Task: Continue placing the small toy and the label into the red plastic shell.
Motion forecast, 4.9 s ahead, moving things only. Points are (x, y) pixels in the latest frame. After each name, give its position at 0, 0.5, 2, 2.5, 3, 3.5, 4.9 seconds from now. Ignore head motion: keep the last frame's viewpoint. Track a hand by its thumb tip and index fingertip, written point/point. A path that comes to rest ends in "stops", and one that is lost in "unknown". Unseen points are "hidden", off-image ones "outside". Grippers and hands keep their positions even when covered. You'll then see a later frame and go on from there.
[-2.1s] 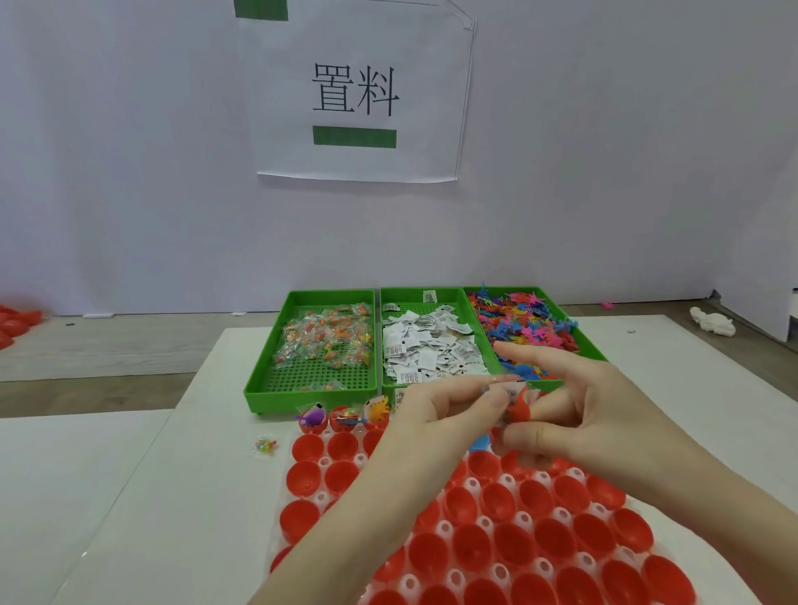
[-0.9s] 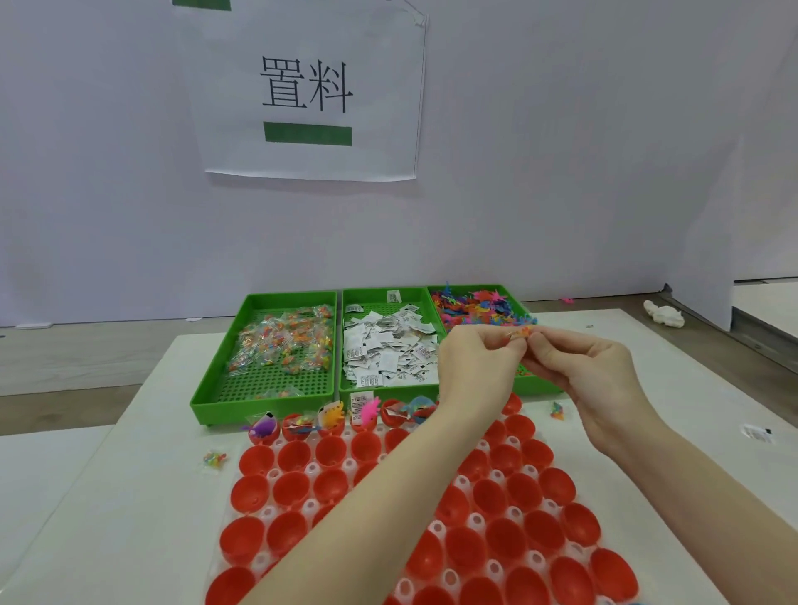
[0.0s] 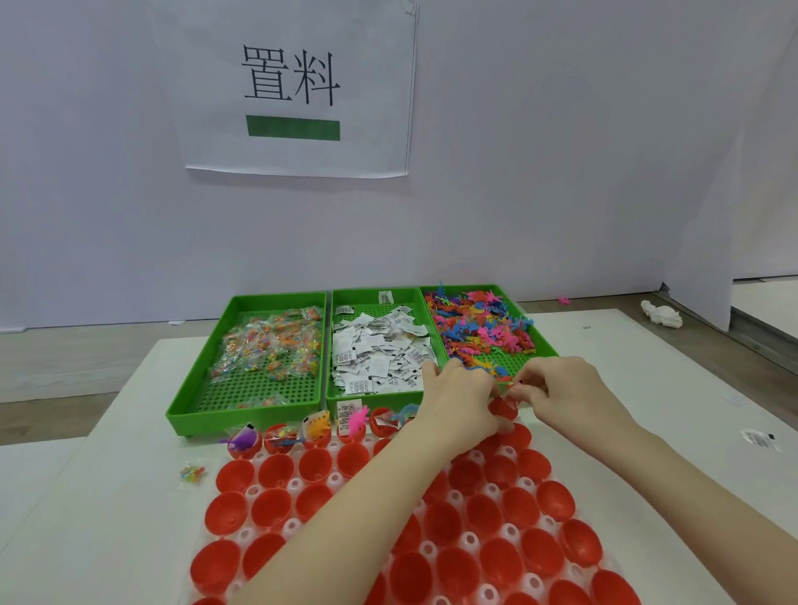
clear packet of colorful pieces: hidden hidden hidden (249, 350) (155, 409) (135, 470) hidden
blue plastic toy: hidden hidden (492, 350) hidden hidden hidden (207, 446)
white paper label: hidden hidden hidden hidden hidden (434, 336) (199, 475)
left hand: (517, 413)/(495, 391) (518, 413)/(493, 382) (301, 374)/(298, 368) (250, 355)/(247, 342) (124, 390)/(140, 376) (110, 450)/(136, 460) (207, 478)/(188, 452)
right hand: (503, 384)/(509, 387) (511, 403)/(490, 396) (479, 352)/(484, 346) (485, 325)/(464, 326) (427, 383)/(444, 379) (427, 305)/(437, 321) (195, 424)/(172, 391)

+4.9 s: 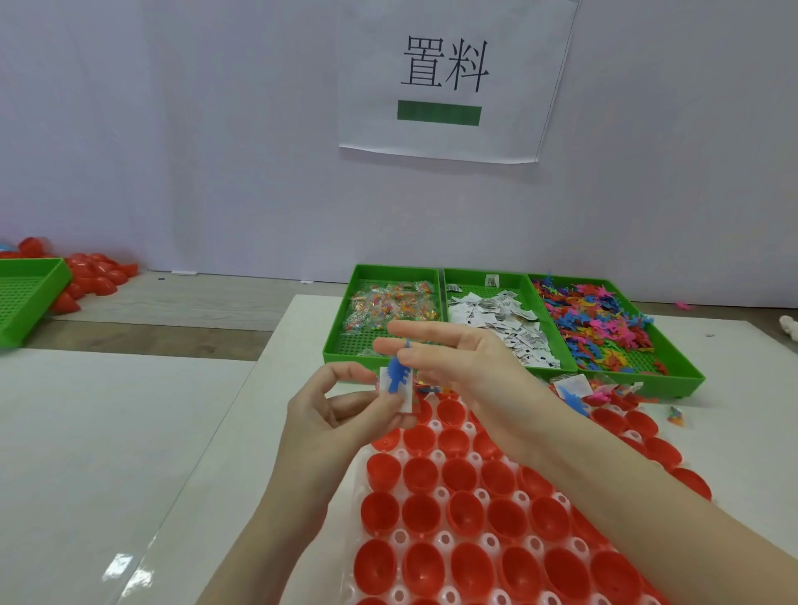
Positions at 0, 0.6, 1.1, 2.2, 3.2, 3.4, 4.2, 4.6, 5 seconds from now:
clear packet of colorful pieces: hidden (374, 355) hidden hidden (384, 435) stops
blue plastic toy: (397, 373) (368, 373) (390, 378) (390, 427) (391, 442) stops
white paper label: (395, 393) (378, 383) (388, 385) hidden hidden hidden hidden hidden hidden
left hand: (406, 395)/(381, 375) (385, 383)/(361, 367) (374, 387)/(369, 374) (386, 427)/(381, 432) (354, 365)/(359, 363) (398, 320)/(399, 309) (416, 316)/(412, 313) (388, 291)/(382, 291) (359, 310)/(361, 294)
right hand: (395, 352)/(377, 325) (367, 367)/(373, 356) (387, 365)/(376, 369) (394, 418)/(368, 430) (541, 289)/(540, 300) (584, 328)/(585, 312) (579, 340)/(578, 345) (607, 321)/(617, 340) (645, 313)/(645, 327)

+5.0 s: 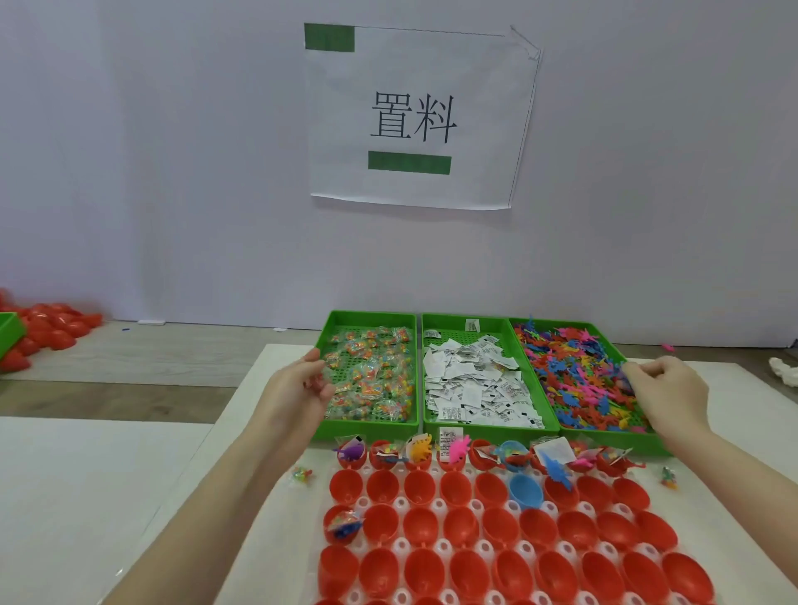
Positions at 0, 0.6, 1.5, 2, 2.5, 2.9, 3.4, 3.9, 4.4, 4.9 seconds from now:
clear packet of orange pieces: hidden (323, 369) (337, 384) (338, 385) (342, 394) hidden hidden hidden hidden hidden
dark blue plastic toy: hidden hidden hidden hidden hidden (452, 372) (439, 382) (416, 418) (392, 422) (388, 388)
white paper label: hidden hidden hidden (478, 382) (502, 347) (391, 402) (385, 415) (391, 419) (384, 415) (371, 375)
left hand: (323, 367)/(325, 350) (319, 379)/(331, 363) (347, 384)/(355, 375) (352, 380)/(355, 379) (338, 376)/(347, 381) (376, 389)/(397, 396) (386, 419)/(397, 417) (391, 430)/(406, 422) (392, 432)/(415, 424) (383, 385)/(403, 383)
right hand: (628, 363)/(629, 378) (589, 369)/(591, 368) (474, 395)/(495, 373) (485, 380)/(502, 386) (495, 337)/(503, 353) (384, 399)/(397, 424) (437, 384)/(404, 352) (408, 400)/(388, 402) (378, 409)/(379, 385) (378, 376)/(380, 382)

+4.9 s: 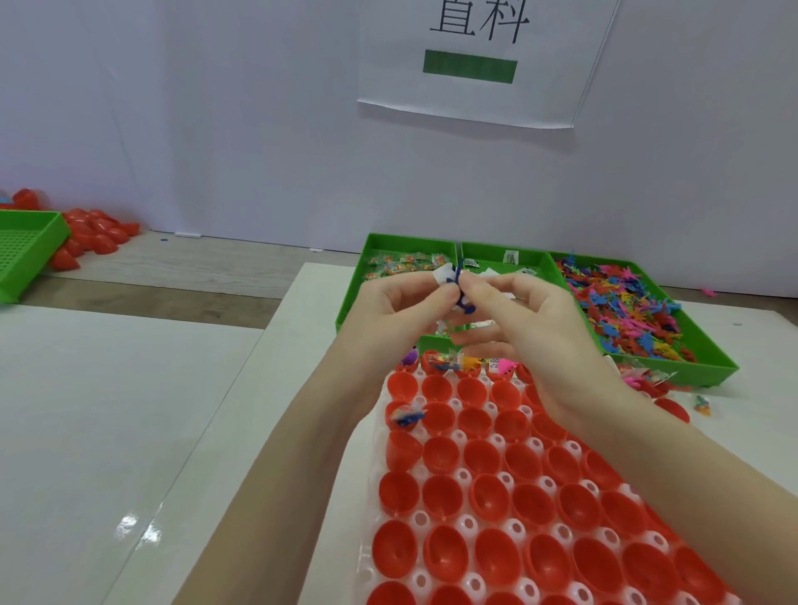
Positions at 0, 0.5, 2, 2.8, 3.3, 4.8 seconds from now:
dark blue plastic toy: (460, 292) (450, 363) (445, 427) stops
white paper label: (446, 276) (446, 365) hidden hidden hidden hidden
clear packet of colorful pieces: hidden hidden hidden (415, 308) (392, 311) (459, 321)
blue plastic toy: hidden hidden hidden (646, 331) (687, 296) (575, 269)
left hand: (459, 286)/(480, 285) (445, 350)/(441, 330) (401, 325)/(397, 334) (416, 296)/(402, 305) (399, 302)/(387, 292) (456, 304)/(473, 307)
right hand: (457, 276)/(453, 285) (447, 363)/(443, 358) (456, 380)/(459, 364) (632, 340)/(644, 333) (684, 298)/(672, 298) (516, 275)/(515, 288)

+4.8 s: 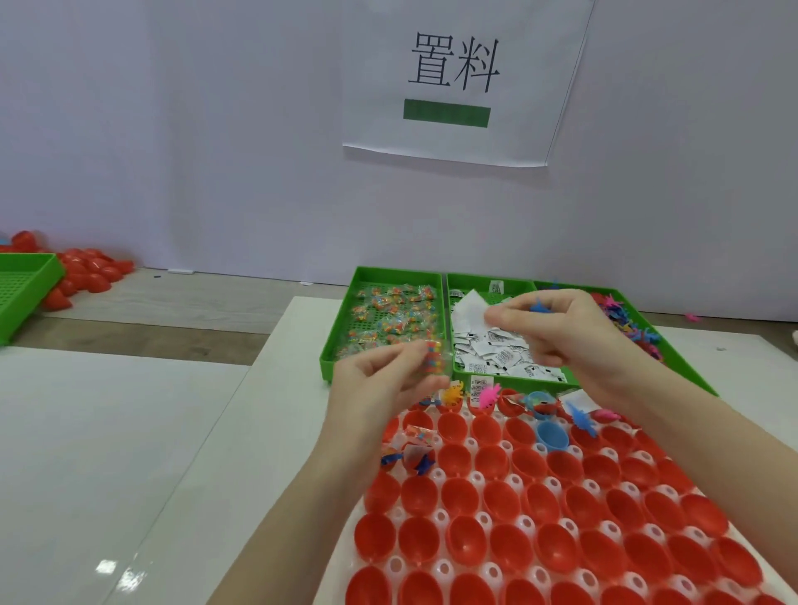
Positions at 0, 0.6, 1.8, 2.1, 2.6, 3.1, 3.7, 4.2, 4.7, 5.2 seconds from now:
clear packet of colorful pieces: (433, 359) hidden hidden hidden hidden (444, 456) (448, 459) (457, 457) stops
blue plastic toy: (540, 308) (531, 348) (473, 412) (465, 451) (454, 453) (459, 450) (464, 456) (468, 461) stops
white paper label: (470, 313) (471, 367) (469, 404) (451, 452) hidden hidden hidden hidden hidden hidden
clear packet of colorful pieces: hidden hidden hidden hidden hidden hidden hidden hidden (397, 342) (379, 337)
left hand: (430, 343)/(445, 346) (465, 362)/(474, 350) (464, 396)/(457, 378) (450, 456)/(436, 422) (436, 466)/(432, 440) (424, 452)/(433, 438) (437, 449)/(440, 437) (384, 331)/(373, 320) (400, 341)/(387, 347) (372, 341)/(375, 323)
right hand: (484, 315)/(486, 327) (495, 347)/(477, 310) (463, 423)/(464, 419) (455, 449)/(453, 449) (450, 436)/(443, 437) (441, 440)/(439, 440) (435, 456)/(436, 423) (602, 368)/(623, 345) (621, 351)/(632, 363) (637, 313)/(640, 317)

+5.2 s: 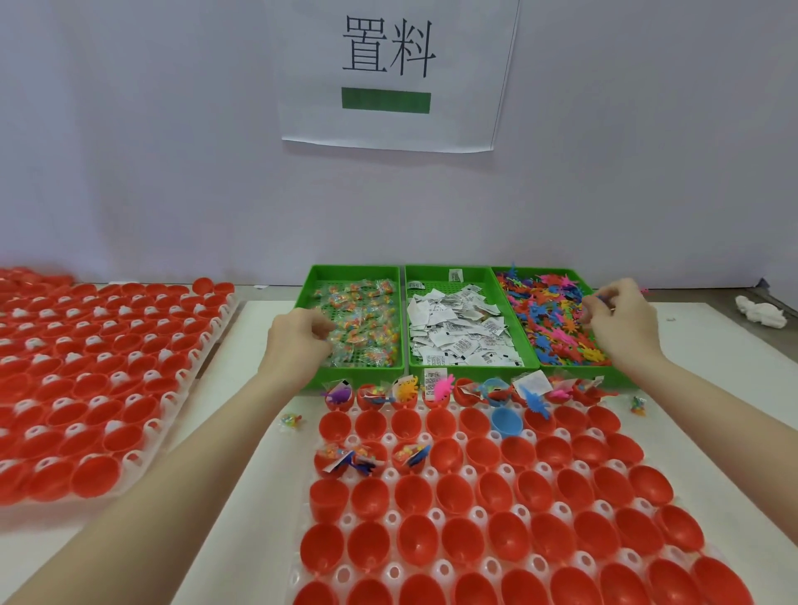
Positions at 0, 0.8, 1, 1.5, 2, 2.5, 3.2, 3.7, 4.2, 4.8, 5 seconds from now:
clear packet of colorful pieces: (334, 337) (369, 345) (369, 338) hidden hidden hidden hidden hidden hidden hidden hidden
blue plastic toy: hidden hidden hidden (523, 326) (503, 326) (484, 354) (450, 434) (445, 452) (453, 455) stops
white barcode label: hidden (462, 335) (455, 295) (464, 334) (457, 336) (488, 371) (447, 444) (434, 454) hidden hidden hidden
left hand: (327, 342)/(330, 322) (383, 339)/(376, 316) (391, 337)/(377, 323) (463, 341)/(470, 321) (459, 336)/(451, 319) (480, 349)/(475, 323) (450, 439)/(438, 416) (455, 443)/(456, 420) (454, 433)/(451, 425) (446, 417)/(442, 400) (443, 416)/(442, 400)
right hand: (586, 291)/(589, 295) (454, 337)/(470, 335) (441, 297)/(455, 308) (449, 351)/(466, 358) (508, 303)/(476, 290) (498, 336)/(468, 318) (443, 426)/(443, 429) (433, 456)/(427, 431) (524, 401)/(536, 398) (529, 398)/(545, 404) (530, 398)/(544, 401)

